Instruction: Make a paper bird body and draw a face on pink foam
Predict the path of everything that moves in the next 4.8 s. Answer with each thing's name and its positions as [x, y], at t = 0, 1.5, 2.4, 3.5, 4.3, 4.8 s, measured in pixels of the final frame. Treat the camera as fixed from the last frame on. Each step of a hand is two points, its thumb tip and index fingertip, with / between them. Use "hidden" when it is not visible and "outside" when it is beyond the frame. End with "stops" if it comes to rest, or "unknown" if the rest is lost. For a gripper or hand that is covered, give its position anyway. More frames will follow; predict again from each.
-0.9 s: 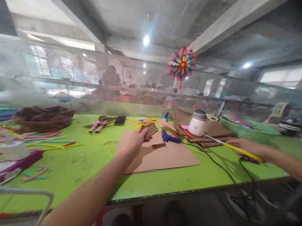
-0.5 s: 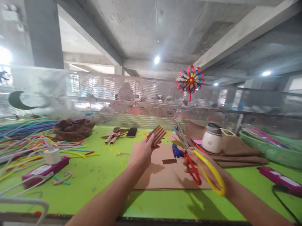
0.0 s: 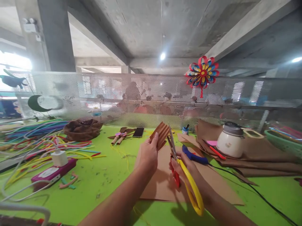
small pleated brown paper piece: [161, 134] [165, 133] [165, 134] [162, 134] [162, 135] [170, 139]
left hand: [159, 133]/[162, 132] [162, 134]/[166, 129] [162, 134]/[165, 131] [161, 134]/[162, 130] [162, 135]/[162, 133] [170, 140]/[171, 137]
right hand: [170, 159]/[170, 159] [168, 163]/[168, 159] [171, 161]/[170, 160] [170, 164]/[170, 162] [171, 164]/[170, 163] [177, 160]/[174, 160]

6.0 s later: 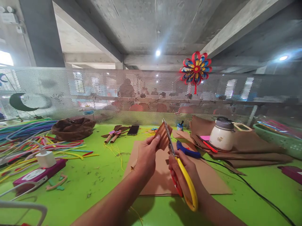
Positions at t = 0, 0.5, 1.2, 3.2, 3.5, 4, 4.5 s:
scissors with yellow and red handles: [177, 162] [177, 162] [180, 159] [212, 186] stops
small pleated brown paper piece: [162, 136] [163, 136] [161, 137] [168, 151] [169, 153] [173, 152] [174, 149]
left hand: [163, 137]/[166, 136] [163, 137]/[166, 137] [162, 137]/[165, 137] [170, 151]/[168, 149] [168, 152]/[166, 153] [173, 154]/[169, 163] [180, 156]/[179, 150]
right hand: [169, 156]/[169, 158] [169, 156]/[169, 157] [173, 152]/[173, 154] unknown

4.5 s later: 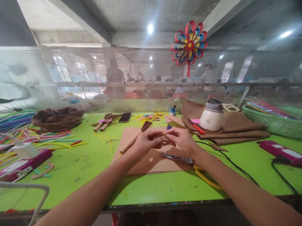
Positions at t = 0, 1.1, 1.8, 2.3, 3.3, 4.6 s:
small pleated brown paper piece: [159, 134] [162, 134] [163, 136] [162, 138] [163, 139] [163, 140]
left hand: [165, 140]/[165, 134] [164, 138]/[167, 134] [162, 138]/[166, 133] [162, 138]/[164, 141] [162, 140]/[163, 145] [160, 139]/[162, 143]
right hand: [165, 135]/[165, 136] [168, 136]/[167, 131] [169, 135]/[168, 130] [171, 132]/[170, 128] [167, 141]/[163, 137] [168, 139]/[165, 136]

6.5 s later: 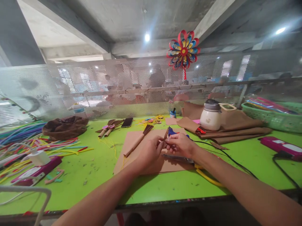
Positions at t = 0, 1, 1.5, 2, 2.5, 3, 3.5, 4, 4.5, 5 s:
right hand: [164, 141]/[167, 146] [163, 141]/[167, 142] [166, 136]/[169, 142] [167, 140]/[166, 140] [165, 141]/[164, 141] [164, 139]/[163, 140] [164, 137]/[165, 142] [163, 138]/[167, 143] stops

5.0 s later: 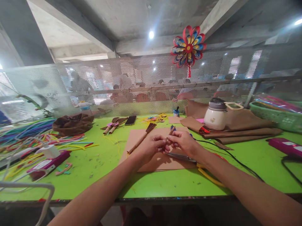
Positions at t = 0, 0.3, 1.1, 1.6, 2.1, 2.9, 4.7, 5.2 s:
small pleated brown paper piece: [170, 134] [170, 134] [167, 140] [167, 140] [168, 140] [171, 135] [169, 135] [171, 133]
brown paper roll with fan tail and yellow string: [142, 138] [142, 138] [142, 138] [142, 138] [142, 138] [141, 139] [143, 119] [154, 117]
left hand: [170, 141]/[168, 145] [171, 141]/[171, 148] [165, 144]/[164, 149] [165, 145]/[165, 149] [168, 145]/[168, 144] [138, 138]/[137, 137] [146, 128]/[145, 129] [154, 128]/[156, 132]
right hand: [167, 137]/[170, 141] [166, 137]/[170, 141] [166, 143]/[167, 147] [166, 141]/[167, 146] [166, 143]/[167, 148] [168, 138]/[168, 141] [167, 139]/[168, 143] [167, 135]/[169, 141]

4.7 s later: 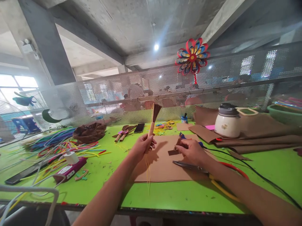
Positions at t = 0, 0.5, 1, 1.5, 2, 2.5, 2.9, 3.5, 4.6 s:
small pleated brown paper piece: [178, 143] [180, 141] [179, 141] [177, 142] [177, 144] [175, 145] [156, 130] [155, 131] [163, 138]
brown paper roll with fan tail and yellow string: [152, 127] [163, 126] [173, 133] [178, 134] [177, 135] [178, 133] [161, 126] [159, 127] [162, 118]
blue hot glue gun: [185, 138] [185, 138] [185, 138] [185, 138] [185, 138] [185, 138] [185, 138] [183, 143] [171, 127]
left hand: [155, 136]/[154, 137] [163, 136]/[165, 139] [172, 145]/[173, 152] [178, 148]/[179, 151] [179, 147]/[179, 154] [177, 147]/[176, 154] [161, 138]/[161, 140] [160, 139]/[161, 142] [158, 140]/[160, 134]
right hand: [177, 147]/[178, 151] [176, 143]/[179, 149] [176, 144]/[176, 148] [176, 144]/[173, 145] [175, 146]/[173, 148] [174, 147]/[173, 149] [189, 129]/[189, 134] [184, 141]/[183, 137] [183, 143]/[182, 148]

